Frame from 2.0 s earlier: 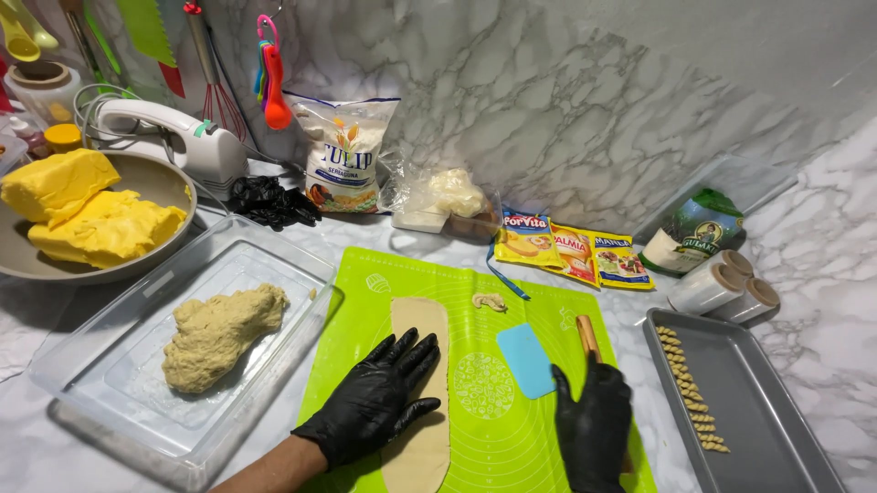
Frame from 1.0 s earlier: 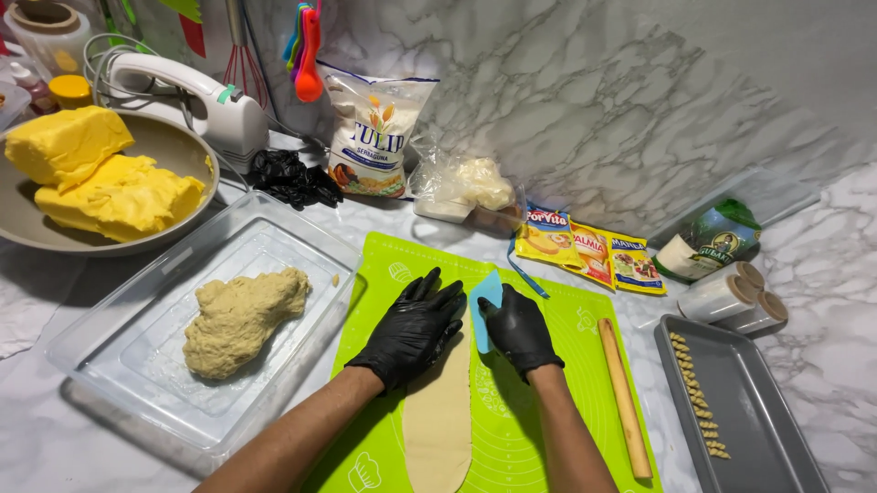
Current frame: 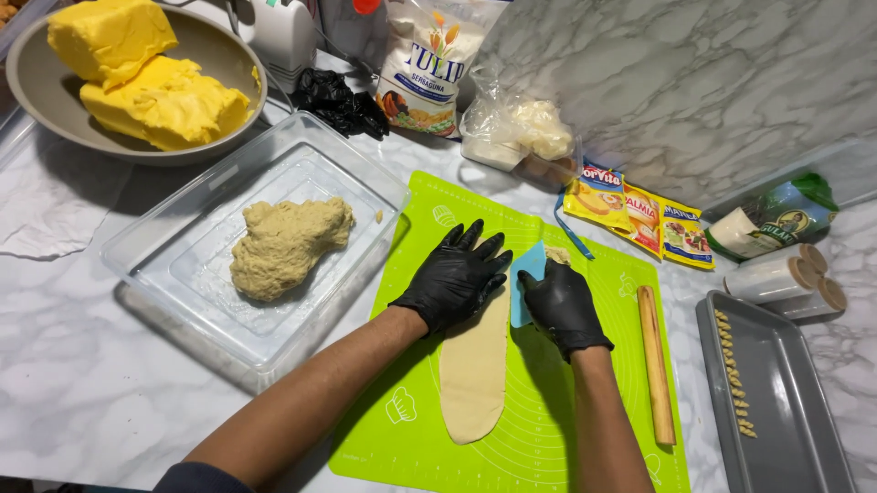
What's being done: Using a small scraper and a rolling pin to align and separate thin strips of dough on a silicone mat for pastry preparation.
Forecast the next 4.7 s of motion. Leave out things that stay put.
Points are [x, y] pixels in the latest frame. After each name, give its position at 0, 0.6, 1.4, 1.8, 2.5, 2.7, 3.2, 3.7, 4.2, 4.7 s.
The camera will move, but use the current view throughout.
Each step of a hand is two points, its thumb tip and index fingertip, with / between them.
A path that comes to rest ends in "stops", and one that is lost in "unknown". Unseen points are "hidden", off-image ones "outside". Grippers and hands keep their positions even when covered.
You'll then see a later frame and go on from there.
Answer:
light blue plastic dough scraper: [525, 283] [524, 317] [522, 370] [520, 423] [526, 342] [529, 323] [524, 320] [538, 277] [585, 260] [592, 279]
left hand: [503, 278]/[510, 259] [503, 282]/[509, 259] [509, 303]/[508, 253] [510, 302]/[510, 253] [487, 265]/[505, 232] [476, 265]/[503, 229] [481, 260]/[501, 229] [481, 264]/[499, 228] [482, 264]/[501, 230] [457, 229]/[479, 193]
right hand: [521, 277]/[539, 287] [520, 308]/[533, 322] [517, 362]/[531, 379] [513, 416]/[528, 429] [520, 337]/[538, 354] [525, 316]/[539, 340] [520, 314]/[538, 339] [530, 272]/[550, 283] [573, 246]/[580, 253] [592, 264]/[613, 269]

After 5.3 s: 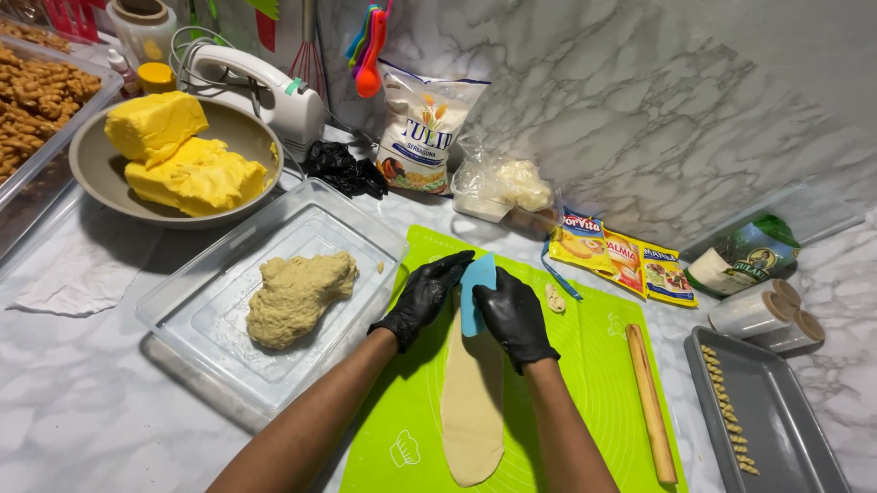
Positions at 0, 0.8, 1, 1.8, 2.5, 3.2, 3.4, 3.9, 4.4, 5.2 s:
light blue plastic dough scraper: [476, 292] [469, 294] [469, 295] [467, 332] [465, 371] [460, 407] [462, 415] [461, 445] outside [578, 407]
left hand: [458, 265]/[469, 246] [449, 261]/[455, 233] [449, 262]/[456, 234] [449, 264]/[454, 236] [448, 262]/[453, 234] [451, 262]/[454, 235] [451, 263]/[454, 235] [453, 263]/[453, 233] [453, 266]/[454, 236] [445, 295]/[449, 292]
right hand: [471, 285]/[485, 281] [465, 269]/[489, 266] [468, 274]/[487, 269] [466, 311]/[486, 301] [464, 345]/[486, 339] [461, 375]/[485, 369] [462, 381]/[489, 380] [461, 413]/[485, 402] [459, 491]/[496, 481] [579, 373]/[572, 382]

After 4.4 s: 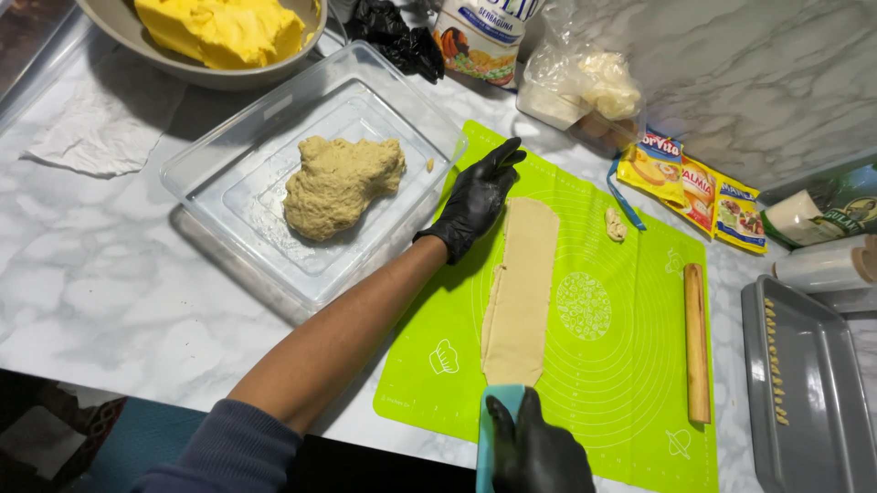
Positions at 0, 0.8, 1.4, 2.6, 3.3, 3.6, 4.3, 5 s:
light blue plastic dough scraper: [496, 431] [627, 341] [631, 343] [634, 343] [635, 341] [640, 335] stops
left hand: [512, 174]/[518, 139] [501, 206]/[506, 203] [509, 298]/[511, 282] [487, 337]/[499, 333] [491, 252]/[518, 251] [540, 252]/[548, 240] [497, 216]/[524, 179] [530, 235]/[527, 184]
right hand: [493, 403]/[527, 398] [632, 307]/[619, 314] [633, 311]/[621, 320] [635, 310]/[622, 319] [636, 307]/[622, 319] [607, 307]/[653, 273] [586, 210]/[622, 174] [584, 333]/[633, 311]

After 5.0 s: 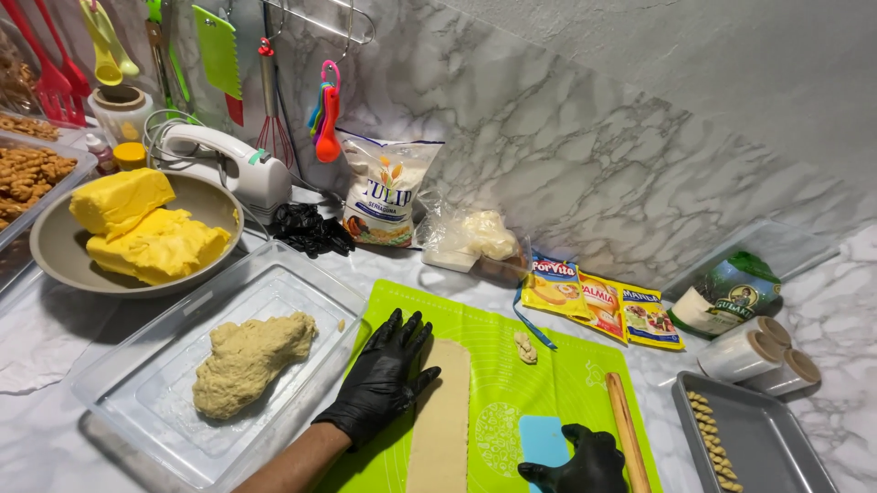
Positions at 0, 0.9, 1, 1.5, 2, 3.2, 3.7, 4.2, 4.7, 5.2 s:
light blue plastic dough scraper: [545, 449] [508, 373] [468, 341] [430, 329] [434, 332] [450, 321] [547, 361] [473, 484] outside outside
left hand: [436, 372]/[427, 326] [434, 369]/[416, 324] [432, 371]/[420, 330] [433, 387]/[426, 351] [433, 383]/[423, 354] [402, 362]/[413, 347] stops
right hand: [521, 465]/[568, 431] [522, 381]/[528, 355] [477, 356]/[482, 331] [453, 341]/[441, 328] [454, 346]/[443, 327] [443, 334]/[449, 322] [543, 351]/[542, 349] outside/[481, 483] outside outside

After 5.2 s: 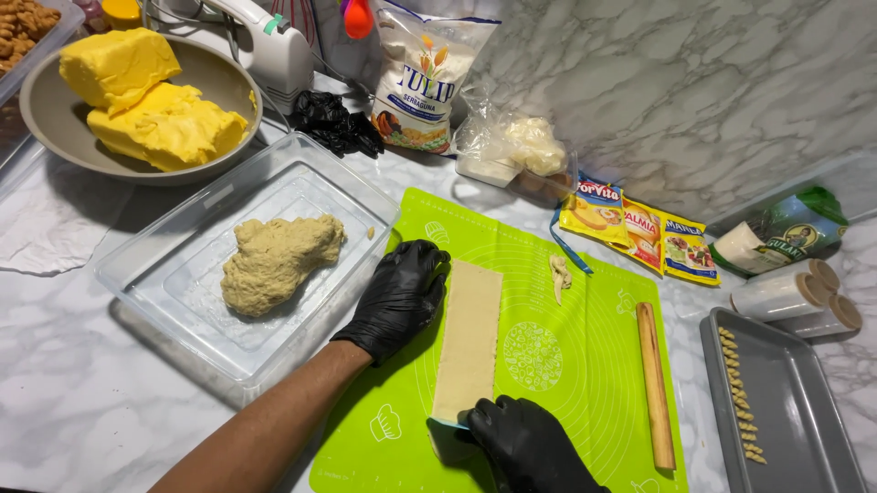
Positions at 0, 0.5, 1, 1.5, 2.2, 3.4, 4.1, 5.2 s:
light blue plastic dough scraper: [455, 425] [576, 395] [580, 394] [580, 394] [580, 394] [491, 271] [479, 272] [471, 295]
left hand: [440, 277]/[446, 260] [438, 277]/[449, 257] [432, 273]/[452, 252] [440, 272]/[452, 250] [451, 293]/[464, 261] [429, 296]/[454, 258] [421, 294]/[454, 255] [420, 299]/[460, 264]
right hand: [485, 433]/[467, 418] [573, 400]/[585, 354] [457, 448]/[455, 429] [501, 397]/[497, 384] [556, 356]/[579, 324] [490, 247]/[510, 245] [482, 246]/[499, 247] [475, 275]/[492, 270]

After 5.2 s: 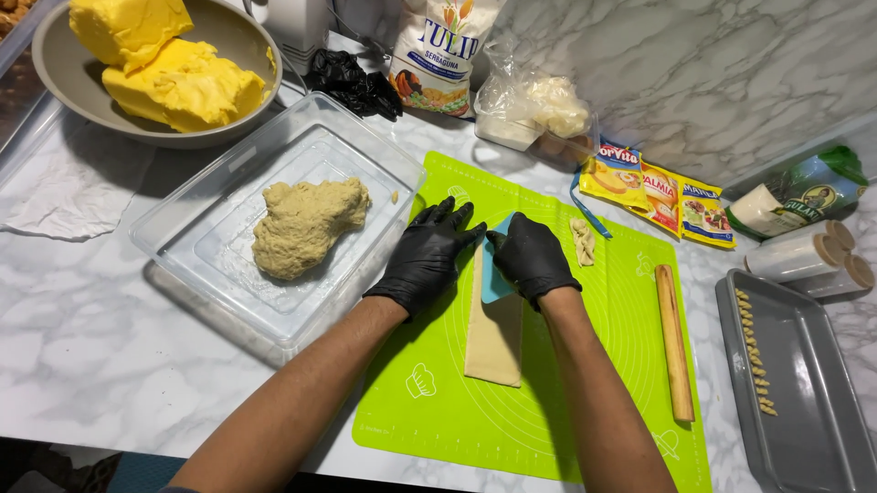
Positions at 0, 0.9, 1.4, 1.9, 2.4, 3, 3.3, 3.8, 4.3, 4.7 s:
light blue plastic dough scraper: [495, 260] [494, 303] [492, 326] [486, 342] [481, 385] [512, 251] [510, 246] [506, 244] [505, 265] [504, 284]
left hand: [442, 265]/[483, 229] [447, 254]/[487, 226] [446, 253]/[486, 226] [457, 248]/[484, 225] [450, 250]/[485, 217] [443, 258]/[487, 224] [446, 252]/[485, 224] [451, 256]/[489, 227] [460, 254]/[490, 234] [459, 254]/[490, 232]
right hand: [498, 241]/[514, 236] [497, 279]/[515, 267] [493, 298]/[517, 283] [490, 311]/[519, 301] [477, 357]/[509, 341] [509, 223]/[534, 228] [507, 217]/[529, 225] [507, 222]/[527, 224] [505, 239]/[525, 240] [504, 261]/[526, 261]

